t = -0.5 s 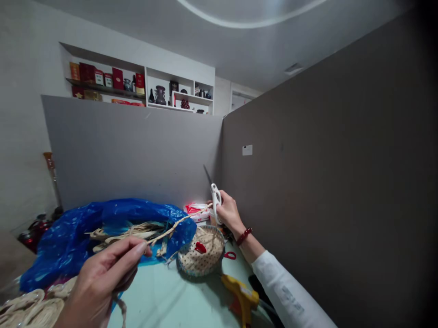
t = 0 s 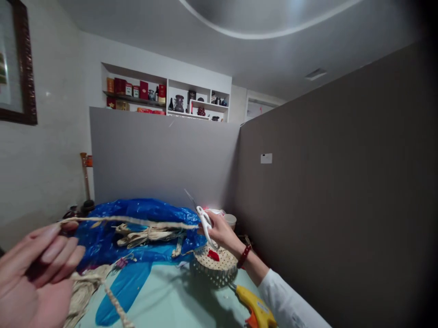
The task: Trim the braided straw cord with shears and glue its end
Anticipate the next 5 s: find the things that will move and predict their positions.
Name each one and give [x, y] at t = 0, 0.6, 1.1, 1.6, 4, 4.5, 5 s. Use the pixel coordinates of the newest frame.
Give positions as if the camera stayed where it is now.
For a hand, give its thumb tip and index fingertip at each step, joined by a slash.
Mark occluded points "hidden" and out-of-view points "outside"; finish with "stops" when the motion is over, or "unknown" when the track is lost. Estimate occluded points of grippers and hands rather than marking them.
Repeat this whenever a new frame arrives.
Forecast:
white-handled shears: [201, 215] [207, 259] [231, 236] [227, 282] [202, 313] [200, 324] [201, 326]
braided straw cord: [116, 219] [109, 222] [184, 253] [198, 297] hidden [162, 293] [165, 297]
right hand: [197, 226]/[197, 220] [223, 275]/[211, 263] [218, 243]/[219, 239] [206, 299]/[213, 287] [225, 325]/[209, 306] outside outside/[209, 326]

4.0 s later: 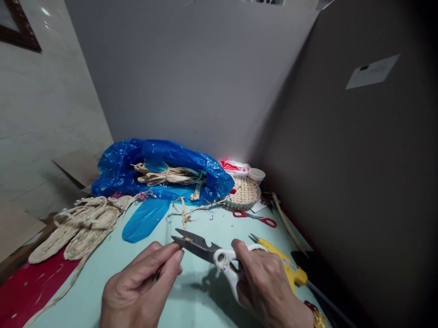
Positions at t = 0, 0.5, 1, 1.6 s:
white-handled shears: [221, 259] [218, 265] [219, 268] [220, 268]
braided straw cord: hidden [174, 239] [177, 247] [176, 253]
right hand: [248, 276]/[230, 256] [240, 291]/[225, 277] [243, 289]/[229, 274] [241, 294]/[232, 282]

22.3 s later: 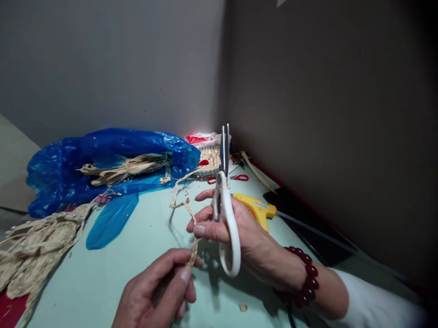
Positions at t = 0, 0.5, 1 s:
white-handled shears: [224, 193] [229, 183] [207, 207]
braided straw cord: [195, 244] [198, 236] [185, 241]
right hand: [192, 232]/[199, 200] [193, 227]/[206, 194] [179, 265]/[189, 218]

